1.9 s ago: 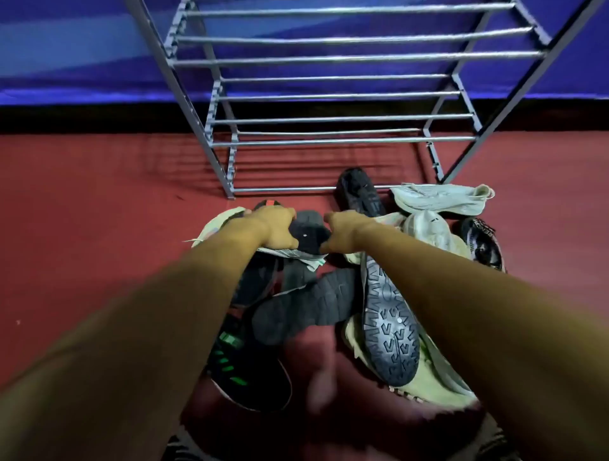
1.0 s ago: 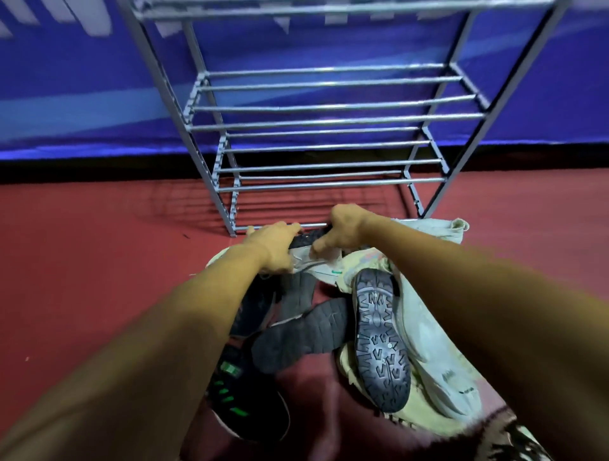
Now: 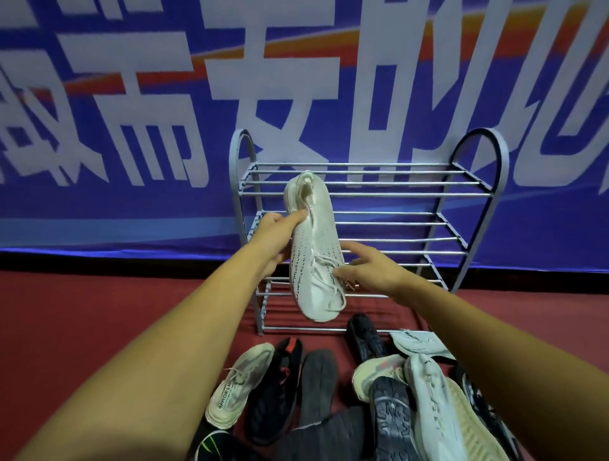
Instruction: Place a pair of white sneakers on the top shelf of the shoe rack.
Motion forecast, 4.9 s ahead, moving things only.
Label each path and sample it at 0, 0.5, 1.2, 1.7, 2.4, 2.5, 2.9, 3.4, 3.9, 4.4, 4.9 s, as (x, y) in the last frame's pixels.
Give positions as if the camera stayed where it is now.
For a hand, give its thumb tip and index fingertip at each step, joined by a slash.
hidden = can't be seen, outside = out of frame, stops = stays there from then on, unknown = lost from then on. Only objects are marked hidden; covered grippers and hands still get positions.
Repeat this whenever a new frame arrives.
white knit sneaker with black sole: (314, 247) (302, 203) (282, 180) (271, 170) (265, 170) stops
white knit sneaker with black sole: (421, 344) (421, 344) (421, 344) (421, 344) (421, 344) (421, 344) (421, 344) (421, 344) (435, 336) (421, 325) (419, 296)
left hand: (307, 213)/(297, 222) (290, 226)/(295, 219) (281, 191)/(265, 191) (263, 186)/(259, 183) (288, 234)/(281, 228) (307, 248)/(298, 242) (364, 312)/(356, 301) (399, 344)/(392, 331) (401, 352)/(398, 336) (410, 336)/(412, 323) (399, 288)/(393, 263)
right hand: (335, 271)/(328, 248) (323, 210)/(320, 202) (291, 191)/(302, 190) (276, 184)/(278, 184) (321, 235)/(320, 226) (342, 247)/(341, 240) (403, 309)/(406, 309) (423, 348)/(425, 341) (414, 348)/(416, 344) (428, 333)/(427, 335) (410, 274)/(411, 276)

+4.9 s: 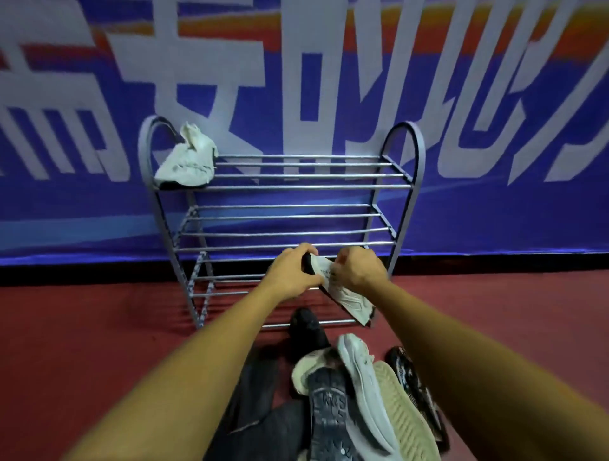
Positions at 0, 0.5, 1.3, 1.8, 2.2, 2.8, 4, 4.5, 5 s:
white knit sneaker with black sole: (340, 287) (281, 248) (260, 215) (262, 215) (269, 199) (248, 184) (228, 164) stops
left hand: (322, 280)/(318, 256) (274, 246)/(254, 217) (244, 203)/(206, 198) (246, 195)/(246, 208) (260, 219)/(240, 200) (236, 190)/(233, 183) (220, 193)/(213, 178) (234, 216)/(222, 205) (310, 284)/(305, 276)
right hand: (334, 265)/(337, 268) (272, 202)/(271, 210) (279, 209)/(293, 218) (283, 239)/(280, 242) (295, 207)/(289, 210) (260, 212)/(260, 183) (233, 188)/(242, 176) (259, 221)/(267, 209) (324, 303)/(335, 292)

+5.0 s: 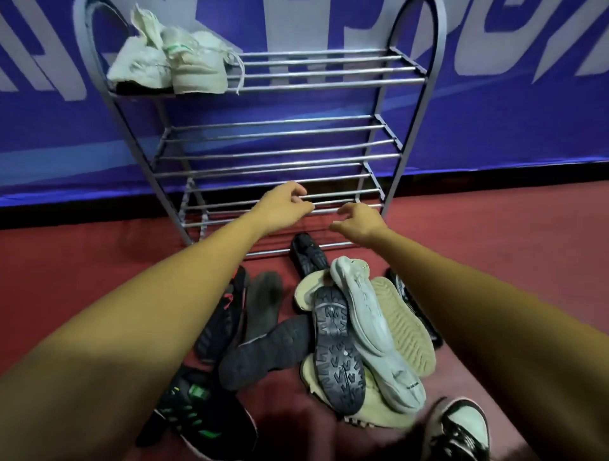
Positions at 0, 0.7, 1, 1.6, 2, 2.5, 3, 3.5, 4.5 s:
white lace-up sneaker: (363, 304) (365, 302) (364, 302) (354, 275) (341, 211) (297, 127) (271, 87) (261, 80) (258, 60)
left hand: (311, 205)/(305, 198) (350, 296)/(342, 297) (345, 301)/(340, 300) (359, 279)/(356, 269) (338, 213)/(344, 193) (275, 128)/(283, 114) (249, 94)/(259, 86) (246, 108)/(255, 87) (251, 94)/(248, 81)
right hand: (327, 225)/(337, 215) (365, 299)/(373, 293) (371, 302)/(373, 295) (364, 273)/(367, 278) (352, 195)/(359, 206) (315, 107)/(304, 98) (305, 119)/(295, 82) (282, 95)/(293, 100) (273, 96)/(288, 85)

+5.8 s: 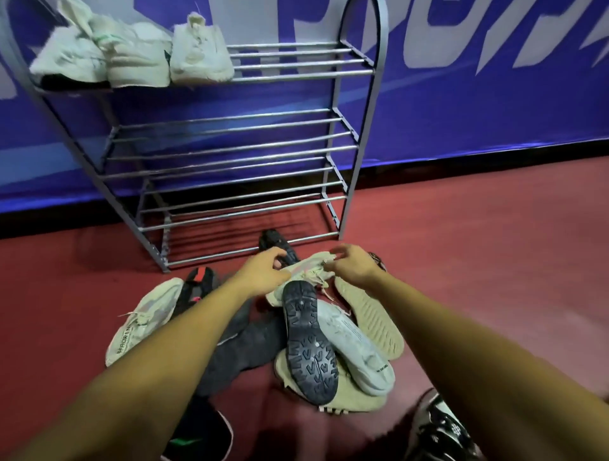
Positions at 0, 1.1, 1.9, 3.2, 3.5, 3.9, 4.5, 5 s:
white lace-up sneaker with black lettering: (355, 347) (356, 339) (351, 316) (268, 93) (271, 83) (264, 74) (251, 57) (252, 51)
left hand: (289, 273)/(287, 255) (341, 344)/(340, 328) (340, 322)/(343, 305) (252, 113)/(254, 97) (262, 102)/(265, 84) (272, 105)/(254, 80) (261, 106)/(251, 79) (262, 94)/(252, 69)
right hand: (324, 269)/(329, 255) (364, 345)/(364, 347) (359, 301)/(368, 300) (291, 95)/(289, 78) (315, 123)/(288, 90) (288, 123)/(296, 87) (266, 96)/(273, 84) (264, 74)/(266, 76)

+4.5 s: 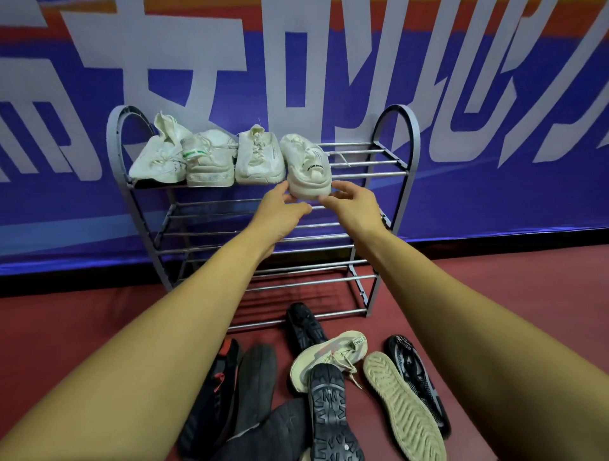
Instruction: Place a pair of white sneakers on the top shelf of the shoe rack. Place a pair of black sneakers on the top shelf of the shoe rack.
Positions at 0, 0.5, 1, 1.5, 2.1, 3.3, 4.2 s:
black sneaker with green stripes: (331, 414) (331, 414) (331, 414) (331, 414) (339, 439) (346, 357) (354, 232)
left hand: (311, 207)/(303, 183) (313, 197)/(304, 174) (301, 214)/(287, 190) (320, 280)/(311, 260) (326, 392)/(320, 371) (339, 363)/(334, 315) (336, 264)/(347, 274)
right hand: (317, 199)/(323, 188) (316, 181)/(317, 181) (327, 212)/(338, 202) (340, 278)/(350, 267) (345, 387)/(356, 376) (346, 339)/(356, 334) (373, 195)/(364, 217)

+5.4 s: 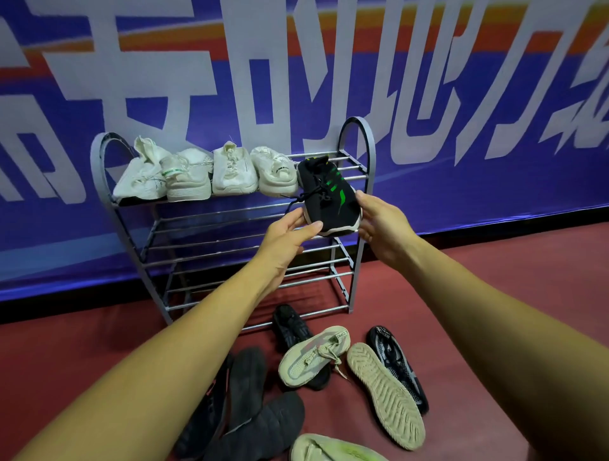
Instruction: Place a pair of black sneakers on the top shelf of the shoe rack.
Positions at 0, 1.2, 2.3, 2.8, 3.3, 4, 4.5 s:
black sneaker with green stripes: (328, 196) (320, 171) (317, 166) (317, 166) (317, 166) hidden hidden
left hand: (321, 223)/(315, 205) (325, 193)/(318, 178) (295, 206)/(292, 194) (247, 282)/(247, 270) (208, 355)/(206, 345) outside outside
right hand: (354, 195)/(345, 202) (335, 186)/(348, 188) (329, 210)/(334, 204) (272, 267)/(277, 261) (231, 338)/(237, 331) (171, 448)/(175, 449) outside

